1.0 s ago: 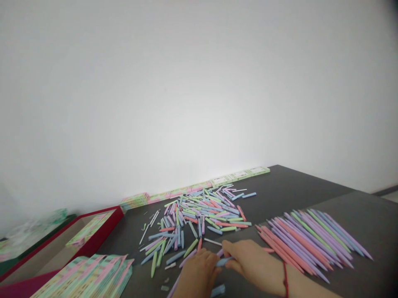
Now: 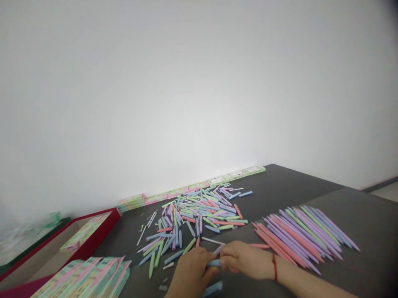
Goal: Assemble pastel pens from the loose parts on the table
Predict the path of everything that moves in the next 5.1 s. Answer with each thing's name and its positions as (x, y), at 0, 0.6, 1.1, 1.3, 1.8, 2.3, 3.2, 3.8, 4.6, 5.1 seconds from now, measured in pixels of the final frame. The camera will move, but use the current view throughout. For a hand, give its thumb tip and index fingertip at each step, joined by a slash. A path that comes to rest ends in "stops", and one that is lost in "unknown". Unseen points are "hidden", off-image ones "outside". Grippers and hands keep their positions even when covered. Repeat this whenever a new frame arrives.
blue pen barrel: (207, 265) (207, 262) (209, 263) (206, 260) (205, 256) (204, 257) (206, 258) (204, 259) (205, 251) (199, 259)
blue pen tip section: (218, 262) (225, 263) (225, 264) (223, 258) (219, 255) (218, 255) (219, 256) (217, 253) (218, 242) (219, 247)
left hand: (213, 271)/(218, 264) (211, 267)/(219, 264) (213, 268)/(220, 268) (211, 262)/(216, 263) (209, 259)/(214, 258) (209, 259)/(214, 257) (211, 261)/(216, 258) (208, 261)/(210, 268) (209, 254)/(210, 262) (208, 268)/(208, 264)
right hand: (221, 260)/(224, 272) (218, 254)/(223, 277) (221, 257)/(219, 264) (225, 267)/(221, 256) (221, 249)/(223, 263) (219, 247)/(224, 266) (221, 252)/(226, 271) (219, 254)/(223, 257) (220, 244)/(222, 250) (219, 252)/(218, 256)

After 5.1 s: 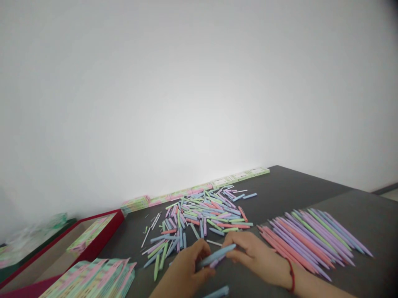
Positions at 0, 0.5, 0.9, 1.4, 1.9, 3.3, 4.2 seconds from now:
blue pen barrel: (204, 262) (211, 274) (213, 260) (215, 256) (212, 258) (209, 254) (212, 261)
blue pen tip section: (224, 250) (230, 256) (229, 247) (228, 245) (227, 246) (219, 248) (223, 257)
left hand: (213, 271)/(213, 268) (215, 259)/(222, 289) (221, 263)/(216, 268) (218, 259)/(220, 273) (211, 263)/(218, 261) (208, 257)/(210, 259) (210, 266)/(212, 265)
right hand: (224, 255)/(224, 260) (226, 257)/(219, 261) (225, 248)/(218, 253) (223, 245)/(217, 251) (223, 246)/(216, 250) (224, 242)/(228, 251) (226, 253)/(230, 265)

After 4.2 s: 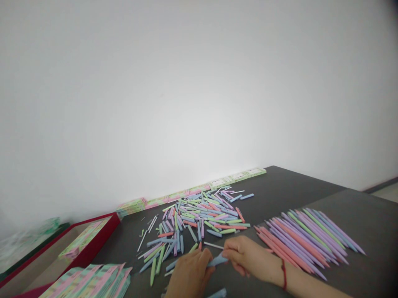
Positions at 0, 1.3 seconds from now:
blue pen barrel: (210, 264) (205, 271)
blue pen tip section: (221, 259) (216, 266)
left hand: (207, 269)/(210, 268) (206, 280)/(212, 268)
right hand: (224, 255)/(228, 267) (222, 265)/(226, 271)

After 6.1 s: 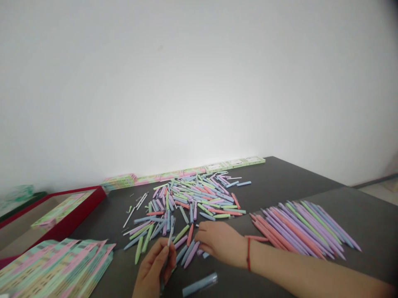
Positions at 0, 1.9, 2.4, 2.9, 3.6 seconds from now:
blue pen barrel: (170, 242) (202, 275) (201, 278) (205, 282) (208, 287)
blue pen tip section: (188, 252) (219, 262) (220, 268) (220, 276) (220, 286)
left hand: (174, 245)/(174, 251) (197, 284)/(204, 277) (200, 284)/(206, 276) (201, 290)/(207, 284) (205, 289)/(209, 281)
right hand: (200, 249)/(198, 245) (214, 270)/(212, 267) (214, 275)/(212, 275) (220, 287)/(221, 288) (221, 283)/(224, 297)

